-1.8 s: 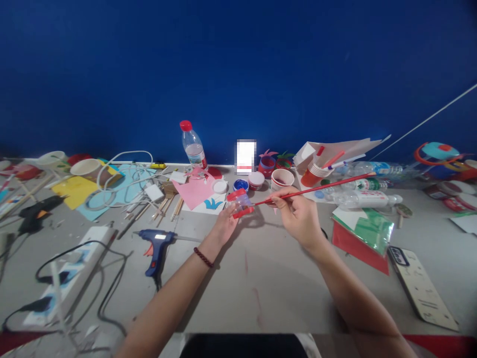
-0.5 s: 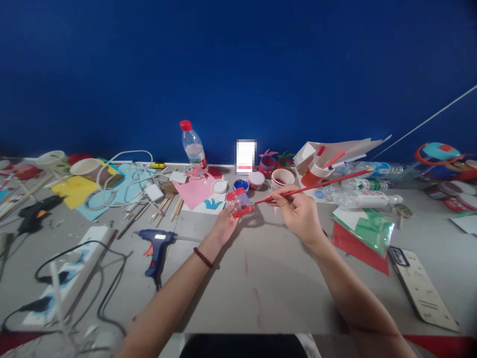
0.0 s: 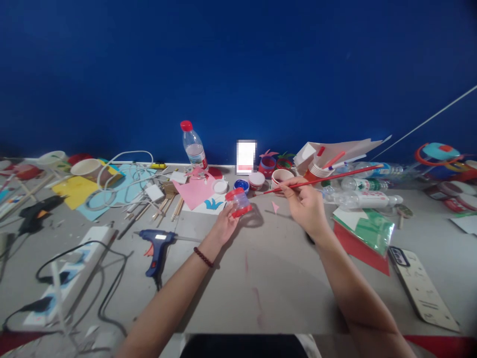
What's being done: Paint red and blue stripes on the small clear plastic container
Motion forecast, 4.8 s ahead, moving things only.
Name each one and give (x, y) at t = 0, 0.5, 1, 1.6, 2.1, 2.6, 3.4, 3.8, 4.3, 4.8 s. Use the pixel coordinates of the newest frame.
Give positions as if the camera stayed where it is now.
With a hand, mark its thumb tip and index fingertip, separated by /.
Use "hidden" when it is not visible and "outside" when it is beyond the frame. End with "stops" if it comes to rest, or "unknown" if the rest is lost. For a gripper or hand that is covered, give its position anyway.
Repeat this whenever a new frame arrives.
long red paintbrush: (316, 181) (274, 159) (266, 165) (265, 165) (265, 165) (271, 162) (266, 164) (262, 164) (264, 166) (266, 164)
left hand: (234, 201)/(236, 199) (222, 197)/(231, 196) stops
right hand: (282, 186)/(280, 190) (255, 169)/(255, 170) (254, 174)/(252, 177) (254, 174)/(252, 178) (250, 174)/(249, 177) (256, 173)/(254, 175) (254, 174)/(250, 176) stops

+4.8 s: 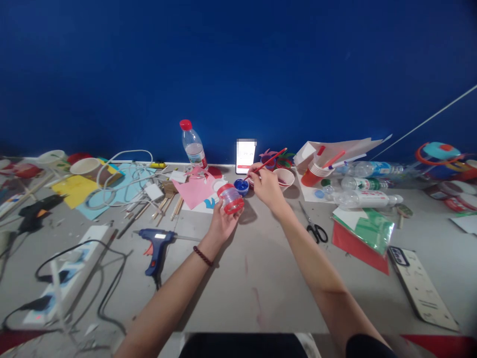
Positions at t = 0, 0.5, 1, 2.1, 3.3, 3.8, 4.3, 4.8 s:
long red paintbrush: (265, 163) (267, 161) (302, 154) (287, 164) (293, 167) stops
left hand: (223, 196)/(232, 195) (223, 197)/(232, 195) (230, 200)/(235, 196) stops
right hand: (252, 173)/(248, 176) (255, 173)/(252, 176) (279, 158)/(284, 161) (266, 165)/(272, 172) (258, 178)/(262, 186) (264, 173)/(268, 181) (260, 179)/(264, 187) (264, 175)/(268, 184)

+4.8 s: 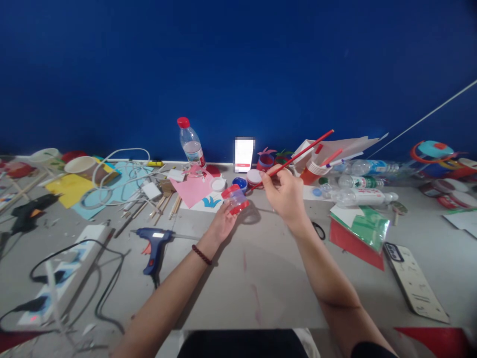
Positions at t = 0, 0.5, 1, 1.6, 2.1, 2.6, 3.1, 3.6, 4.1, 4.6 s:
right hand: (262, 173)/(266, 182) (257, 180)/(260, 188) (262, 176)/(265, 185) (256, 182)/(258, 191) (264, 176)/(268, 186) (260, 180)/(261, 190) (259, 179)/(262, 189) (260, 178)/(262, 188) (258, 179)/(260, 190) (261, 176)/(265, 185)

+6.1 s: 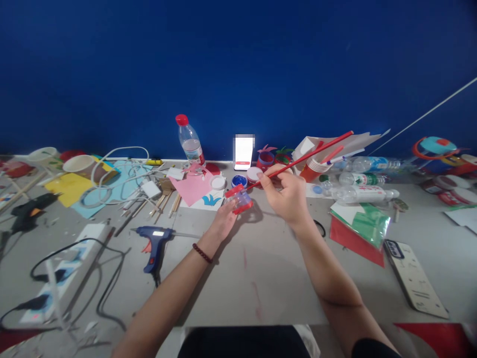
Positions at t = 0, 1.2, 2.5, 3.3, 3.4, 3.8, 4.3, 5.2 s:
small clear plastic container with red stripes: (239, 200) (240, 200) (239, 198) (231, 196) (231, 197) (227, 206) (230, 205) (231, 201)
long red paintbrush: (297, 162) (294, 162) (295, 162) (310, 165) (310, 179) (257, 195) (274, 192) (257, 193)
left hand: (237, 198)/(242, 194) (236, 197)/(240, 194) (235, 196)/(240, 194) (226, 196)/(234, 190) (223, 197)/(235, 190) (215, 206)/(238, 197) (219, 205)/(238, 198) (222, 201)/(237, 192)
right hand: (261, 174)/(262, 186) (261, 175)/(264, 184) (259, 179)/(263, 191) (270, 168)/(267, 172) (272, 168)/(265, 168) (240, 222)/(235, 181) (251, 193)/(244, 180) (242, 220)/(232, 177)

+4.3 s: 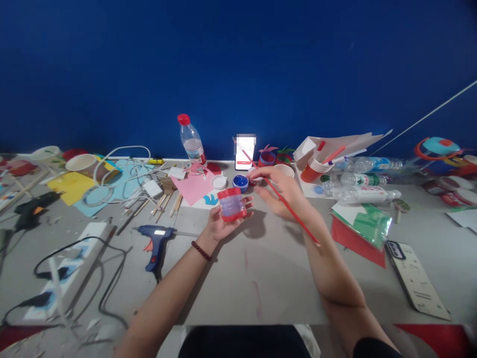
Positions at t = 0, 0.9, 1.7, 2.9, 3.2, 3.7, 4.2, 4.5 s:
small clear plastic container with red stripes: (231, 205) (232, 200) (232, 201) (233, 199) (235, 198) (233, 196) (233, 195) (233, 191)
long red paintbrush: (276, 192) (258, 192) (252, 193) (263, 189) (306, 169) (309, 162) (303, 163) (301, 165)
left hand: (221, 205)/(239, 198) (223, 201)/(238, 192) (221, 200)/(240, 194) (224, 198)/(239, 193) (226, 197)/(238, 190) (224, 196)/(238, 190) (225, 195)/(238, 190) (226, 193)/(236, 188)
right hand: (253, 192)/(246, 180) (244, 220)/(234, 176) (242, 215)/(231, 182) (244, 207)/(239, 177) (278, 165)/(266, 163) (280, 160)/(275, 166) (272, 167)/(273, 170) (275, 164)/(270, 168)

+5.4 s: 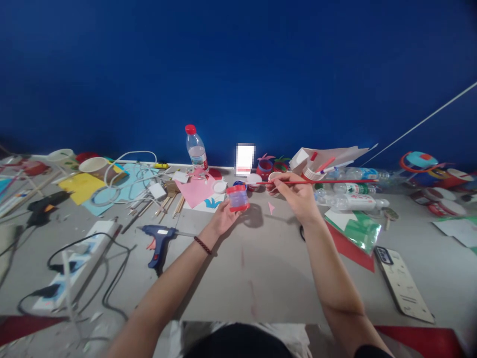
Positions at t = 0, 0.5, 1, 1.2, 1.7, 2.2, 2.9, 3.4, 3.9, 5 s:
long red paintbrush: (312, 182) (304, 179) (298, 181) (298, 181) (302, 179) (310, 182) (316, 180) (259, 213) (257, 210) (255, 130)
left hand: (232, 197)/(240, 194) (231, 199)/(240, 195) (229, 200)/(238, 197) (228, 199)/(237, 197) (227, 200)/(237, 197) (229, 199)/(237, 196) (225, 202)/(237, 198) (222, 202)/(239, 200) (227, 200)/(239, 197) (226, 199)/(236, 195)
right hand: (276, 179)/(274, 182) (269, 183)/(272, 186) (262, 187)/(263, 190) (262, 186)/(263, 190) (266, 184)/(268, 189) (267, 187)/(269, 193) (275, 179)/(272, 185) (241, 223)/(238, 189) (245, 214)/(238, 189) (247, 140)/(242, 132)

